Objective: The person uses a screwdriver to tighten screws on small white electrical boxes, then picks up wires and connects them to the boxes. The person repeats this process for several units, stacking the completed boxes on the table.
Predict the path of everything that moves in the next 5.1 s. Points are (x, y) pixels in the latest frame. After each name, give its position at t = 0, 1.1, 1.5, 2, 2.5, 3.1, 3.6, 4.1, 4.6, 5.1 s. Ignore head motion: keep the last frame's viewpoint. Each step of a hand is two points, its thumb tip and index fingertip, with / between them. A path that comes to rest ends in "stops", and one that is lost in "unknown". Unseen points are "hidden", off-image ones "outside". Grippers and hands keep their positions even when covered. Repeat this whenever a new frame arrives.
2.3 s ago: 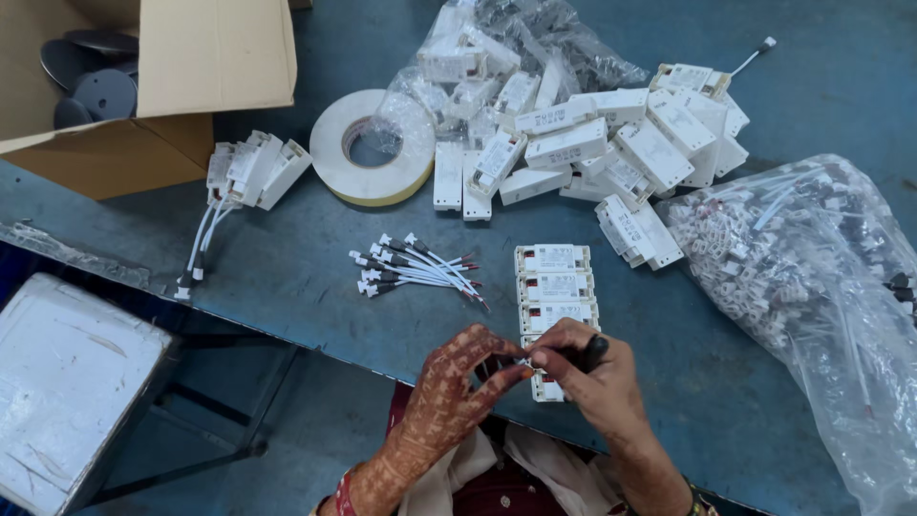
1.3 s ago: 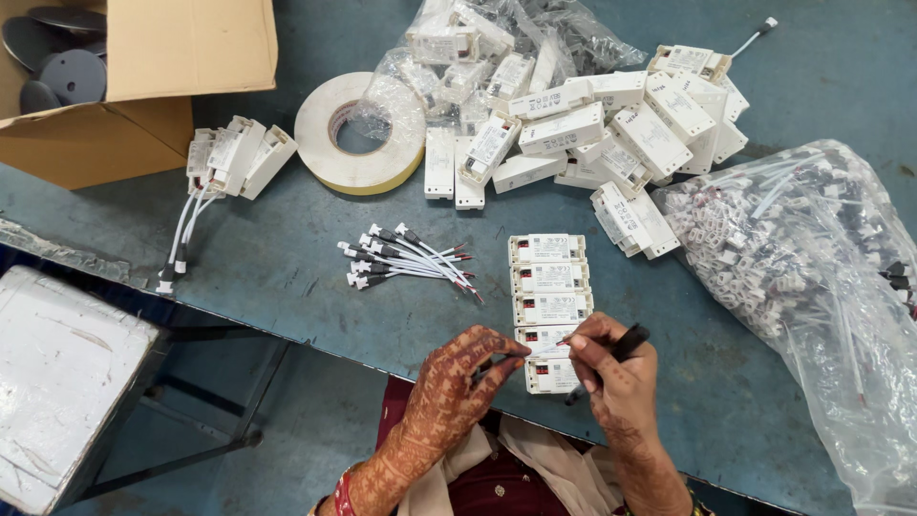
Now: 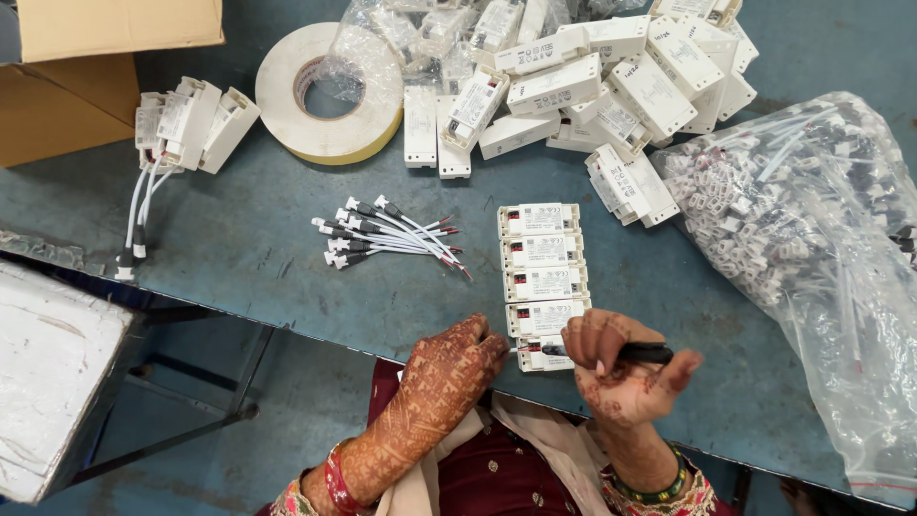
black screwdriver: (613, 351) (588, 363) (589, 373) (586, 375) (597, 375) (601, 382) (596, 383) (655, 371) (670, 391) (585, 359)
left hand: (500, 359)/(496, 351) (505, 355)/(504, 345) (503, 362)/(506, 351) (524, 379)/(519, 351) (512, 375)/(515, 355) (532, 366)/(531, 351) (532, 375)/(536, 357) (520, 356)/(517, 336) stops
right hand: (708, 361)/(614, 375) (659, 375)/(591, 386) (650, 381)/(591, 391) (649, 384)/(593, 394) (678, 389)/(606, 397) (676, 405)/(609, 403) (662, 405)/(603, 403) (767, 385)/(662, 398) (788, 430)/(669, 420) (661, 370)/(595, 380)

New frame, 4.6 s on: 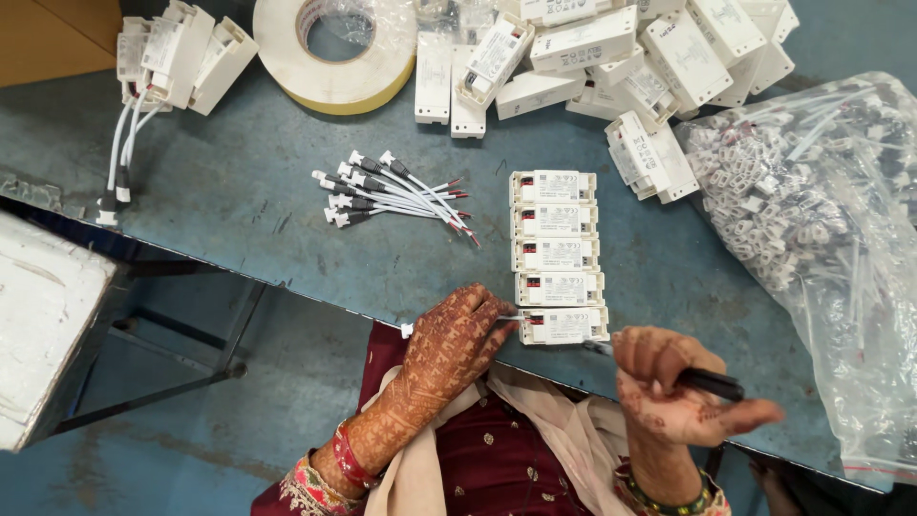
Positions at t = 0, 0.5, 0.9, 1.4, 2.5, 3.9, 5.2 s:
black screwdriver: (668, 370) (587, 334) (583, 357) (622, 342) (610, 344) (596, 341) (642, 322)
short white wire with connector: hidden hidden hidden hidden (476, 244) (489, 309) (463, 293)
left hand: (510, 329)/(509, 314) (514, 330)/(515, 315) (516, 338)/(515, 324) (516, 344)/(517, 326) (503, 281)/(514, 264) (528, 320)/(532, 307) (500, 298)/(504, 283)
right hand: (782, 413)/(663, 398) (666, 348)/(594, 355) (645, 384)/(591, 373) (730, 359)/(640, 375) (562, 326)/(570, 313) (549, 323)/(553, 330) (750, 344)/(626, 336)

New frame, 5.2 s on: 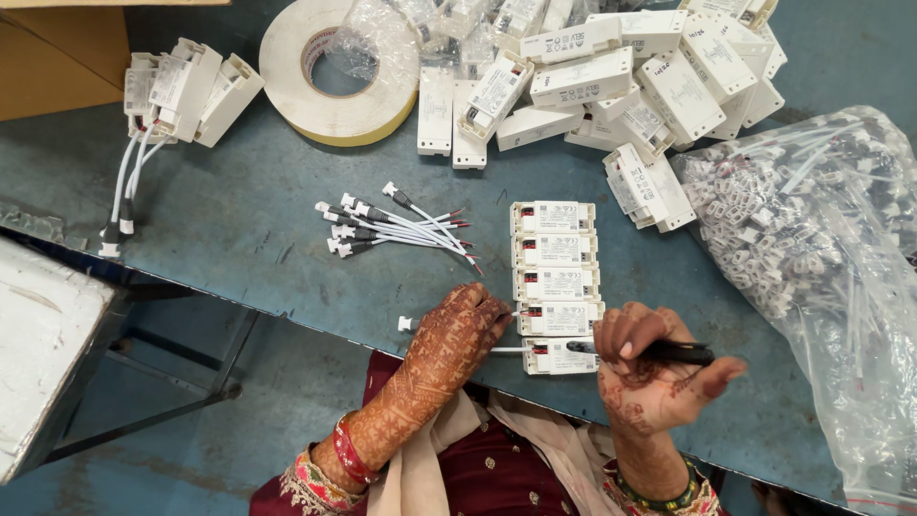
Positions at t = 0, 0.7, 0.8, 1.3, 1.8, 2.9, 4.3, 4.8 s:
black screwdriver: (643, 350) (634, 352) (633, 352) (633, 348) (586, 328) (587, 346) (597, 347) (599, 353)
short white wire with connector: (464, 318) (462, 317) (461, 317) (464, 311) (466, 313) (475, 329) stops
left hand: (501, 324)/(505, 309) (502, 325)/(500, 314) (502, 322)/(499, 311) (505, 321)/(505, 307) (507, 325)/(507, 311) (522, 347)/(519, 326) stops
right hand: (752, 373)/(628, 364) (736, 369)/(621, 365) (733, 369)/(620, 365) (744, 380)/(627, 372) (653, 339)/(588, 350) (646, 364)/(594, 366) (682, 365)/(604, 367) (683, 377)/(607, 372)

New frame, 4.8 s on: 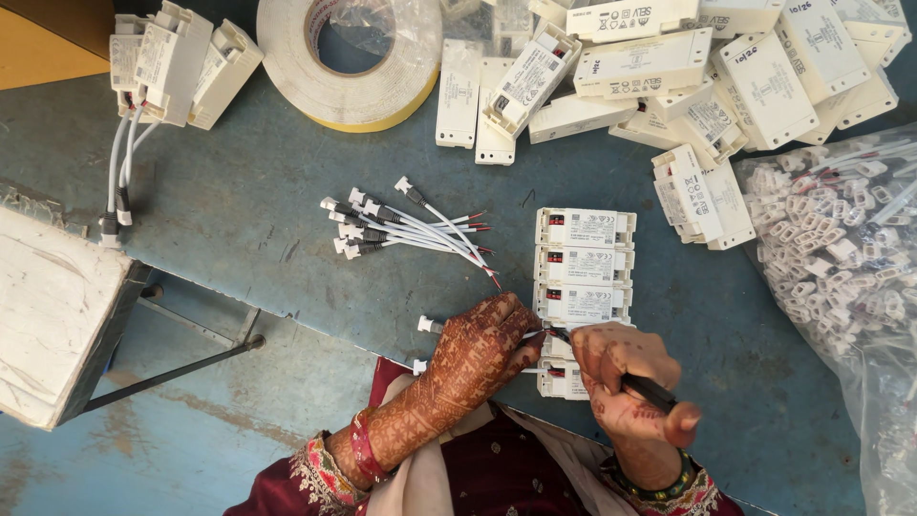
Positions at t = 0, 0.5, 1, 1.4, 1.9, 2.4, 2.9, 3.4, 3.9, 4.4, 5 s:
black screwdriver: (619, 374) (644, 339) (622, 385) (657, 362) (704, 329) (636, 373) (621, 395) (625, 397) (670, 390) (706, 343) (677, 328)
short white wire with connector: (483, 370) (483, 370) (483, 370) (483, 370) (483, 370) (483, 370) (483, 370) (483, 370) (483, 370) (489, 383) (242, 312)
short white wire with connector: (486, 334) (486, 333) (485, 335) (483, 336) (485, 335) (482, 329) (483, 316) (477, 321) (481, 333) (485, 344) (201, 294)
pair of white labelled electrical boxes: (583, 363) (583, 363) (583, 363) (583, 363) (583, 363) (583, 363) (583, 363) (583, 363) (587, 362) (595, 355) (281, 187)
left hand: (534, 353)/(533, 327) (546, 339)/(539, 314) (549, 344)/(542, 333) (546, 343)/(541, 332) (522, 342)/(522, 319) (531, 331)/(530, 315) (530, 330)/(526, 320) (525, 337)/(522, 323) (550, 374)/(545, 325) (583, 390)/(599, 315) (326, 201)/(259, 153)
right hand: (710, 420)/(624, 390) (762, 357)/(647, 366) (711, 438)/(630, 400) (781, 389)/(669, 388) (835, 363)/(711, 358) (561, 394)/(589, 317) (554, 394)/(573, 332) (562, 387)/(573, 335) (609, 371)/(632, 330) (660, 319)/(679, 295) (640, 312)/(661, 294)

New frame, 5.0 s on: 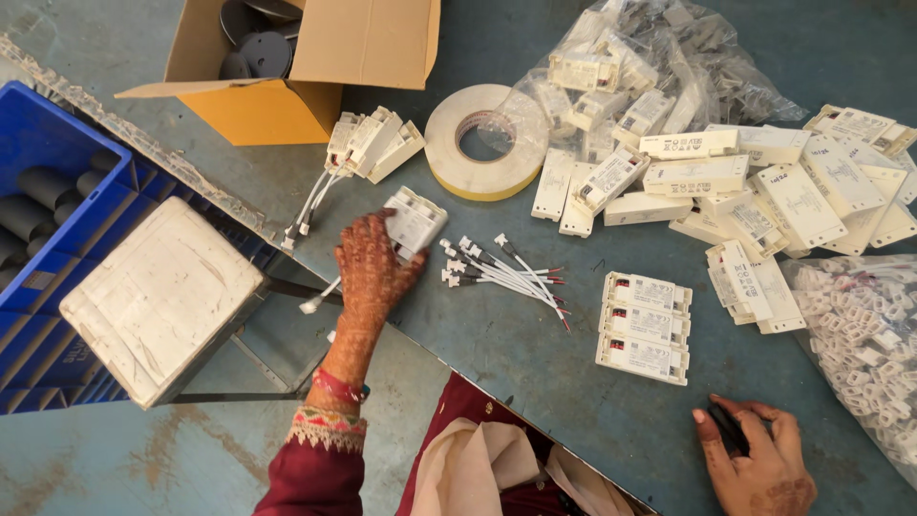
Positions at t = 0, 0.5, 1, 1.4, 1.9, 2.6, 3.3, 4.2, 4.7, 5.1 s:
black screwdriver: (738, 440) (732, 440) (727, 458) (720, 459) (717, 455) (714, 454) (720, 451) (720, 449) (719, 453) (723, 457)
short white wire with connector: (358, 304) (368, 284) stops
row of three white labelled electrical boxes: (645, 328) (645, 328) (645, 328) (645, 328) (638, 330) (618, 404) stops
stack of white boxes with wires: (372, 143) (376, 136) (369, 139) (352, 142) (360, 153) stops
pair of plain white electrical boxes: (567, 192) (567, 192) (567, 192) (567, 192) (567, 192) (567, 192) (559, 189) (562, 103) (553, 104) (553, 104)
left hand: (425, 253)/(389, 207) (403, 151)/(385, 99) (403, 163)/(372, 106) (383, 158)/(347, 103) (598, 414)/(659, 297) (584, 464)/(642, 380) (572, 240)/(548, 163) (564, 141)/(559, 82) (511, 215)/(506, 178) (567, 488)/(632, 364)
right hand: (697, 416)/(721, 401) (696, 416)/(716, 400) (684, 419)/(705, 409) (675, 419)/(697, 407) (671, 417)/(694, 405) (668, 417)/(691, 410) (676, 412)/(699, 404) stops

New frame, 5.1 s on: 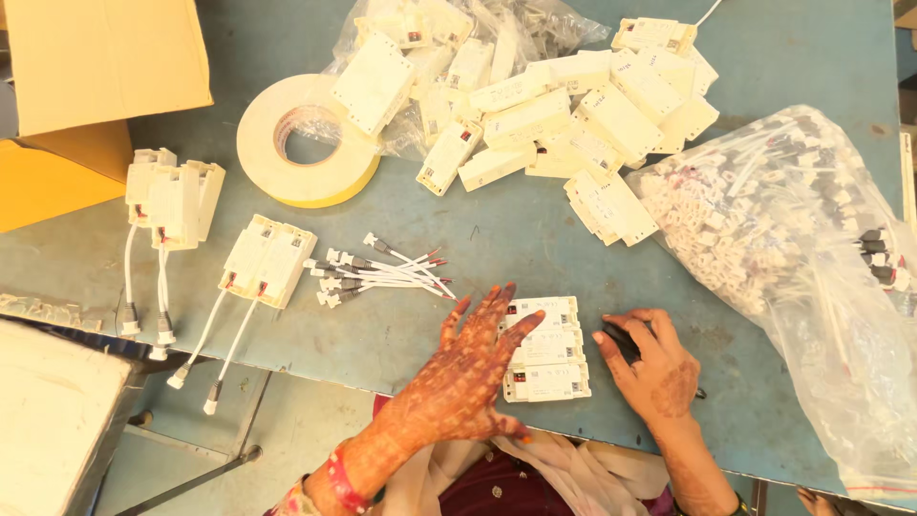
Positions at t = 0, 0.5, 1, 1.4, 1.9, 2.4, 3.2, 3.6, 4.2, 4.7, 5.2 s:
black screwdriver: (639, 355) (639, 351) (642, 348) (664, 354) (619, 405) (607, 423) (616, 432) (610, 431) (618, 423) hidden hidden
short white wire with connector: hidden hidden (389, 290) (485, 315) (531, 408) (521, 424) (527, 428) (524, 420) (539, 411) (547, 380) (553, 352)
left hand: (523, 444)/(540, 310) (550, 411)/(568, 305) (434, 299)/(433, 281) (505, 333)/(513, 318) (537, 411)/(543, 391) (533, 433)/(534, 416) (542, 438)/(543, 417) (545, 431)/(547, 417) (552, 419)/(555, 411) (536, 329)/(540, 317) (547, 366)/(557, 349)
right hand: (596, 335)/(610, 320) (597, 335)/(611, 319) (598, 336)/(615, 316) (616, 348)/(621, 325) (571, 396)/(563, 389) (562, 413)/(555, 412) (564, 422)/(564, 416) (563, 415)/(567, 416) (577, 399)/(585, 400) unknown

